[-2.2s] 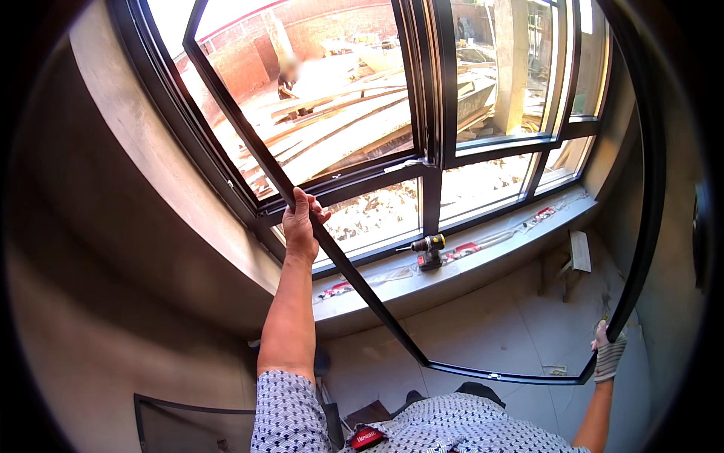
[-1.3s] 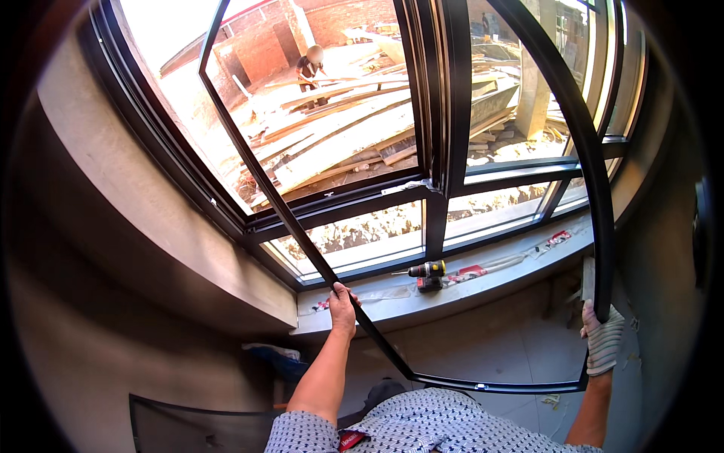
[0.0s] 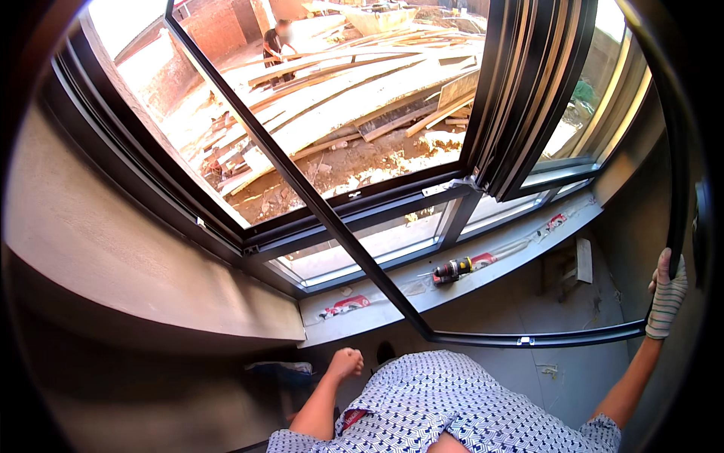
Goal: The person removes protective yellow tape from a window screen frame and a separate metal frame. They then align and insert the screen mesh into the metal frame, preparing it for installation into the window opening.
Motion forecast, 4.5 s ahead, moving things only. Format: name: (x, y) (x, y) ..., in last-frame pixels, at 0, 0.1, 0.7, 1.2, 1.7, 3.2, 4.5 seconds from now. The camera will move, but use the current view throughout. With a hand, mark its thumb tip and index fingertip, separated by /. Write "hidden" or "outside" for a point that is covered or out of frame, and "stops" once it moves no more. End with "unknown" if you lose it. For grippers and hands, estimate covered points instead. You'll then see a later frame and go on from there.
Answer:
black rectangular metal frame: (475, 159) (479, 161) (489, 170) (492, 171) (502, 168) (474, 162) (484, 179)
left hand: (360, 351)/(362, 358) (369, 379)/(368, 385) (382, 381)/(382, 388) (394, 372)/(395, 372) (427, 368)/(426, 363) (434, 386)/(434, 383) (414, 383)/(417, 379)
right hand: (665, 249)/(662, 263) (667, 244)/(664, 258) (671, 179)/(671, 201) (682, 180)/(674, 203) (683, 182)/(681, 194) (661, 184)/(662, 210) (656, 206)/(653, 224)

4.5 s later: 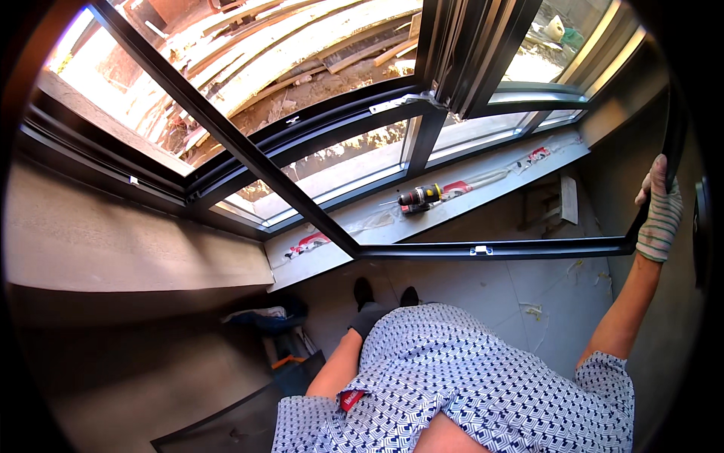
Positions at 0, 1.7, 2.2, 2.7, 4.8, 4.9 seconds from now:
black rectangular metal frame: (436, 96) hidden (470, 118) hidden outside outside
small bunch of brass screws: hidden (259, 219) hidden hidden (303, 137) (303, 137)
left hand: (387, 319)/(390, 315) (253, 194)/(273, 185) (303, 132)/(303, 129) (329, 127)/(325, 124) (189, 99)/(209, 105) (182, 96)/(202, 102)

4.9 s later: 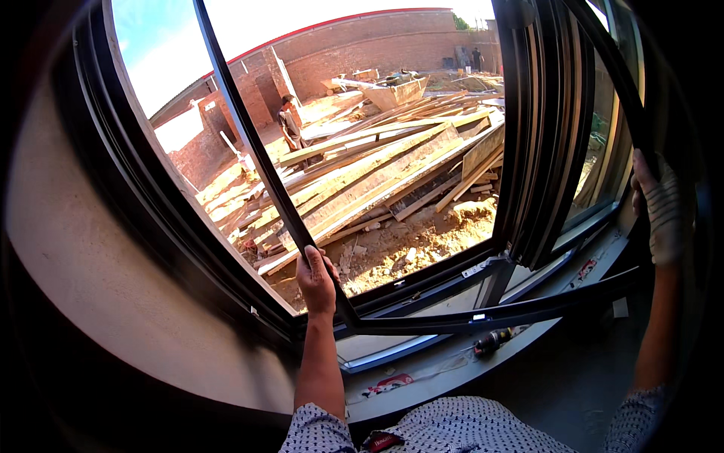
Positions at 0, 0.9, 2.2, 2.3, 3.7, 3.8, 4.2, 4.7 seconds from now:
black rectangular metal frame: (443, 147) (403, 179) (365, 142) (367, 141) (351, 192) (354, 192) (372, 189) (375, 192)
left hand: (308, 247)/(323, 255) (418, 277)/(404, 270) (377, 262)/(354, 258) (377, 265)/(355, 261) (385, 273)/(361, 270) (386, 273)/(363, 270) (383, 267)/(366, 278) (379, 264)/(364, 273)
right hand: (636, 152)/(639, 170) (528, 95)/(535, 109) (474, 158)/(479, 155) (474, 159)/(479, 156) (462, 206)/(475, 181) (444, 220)/(450, 202) (430, 230)/(452, 250) (427, 231)/(451, 247)

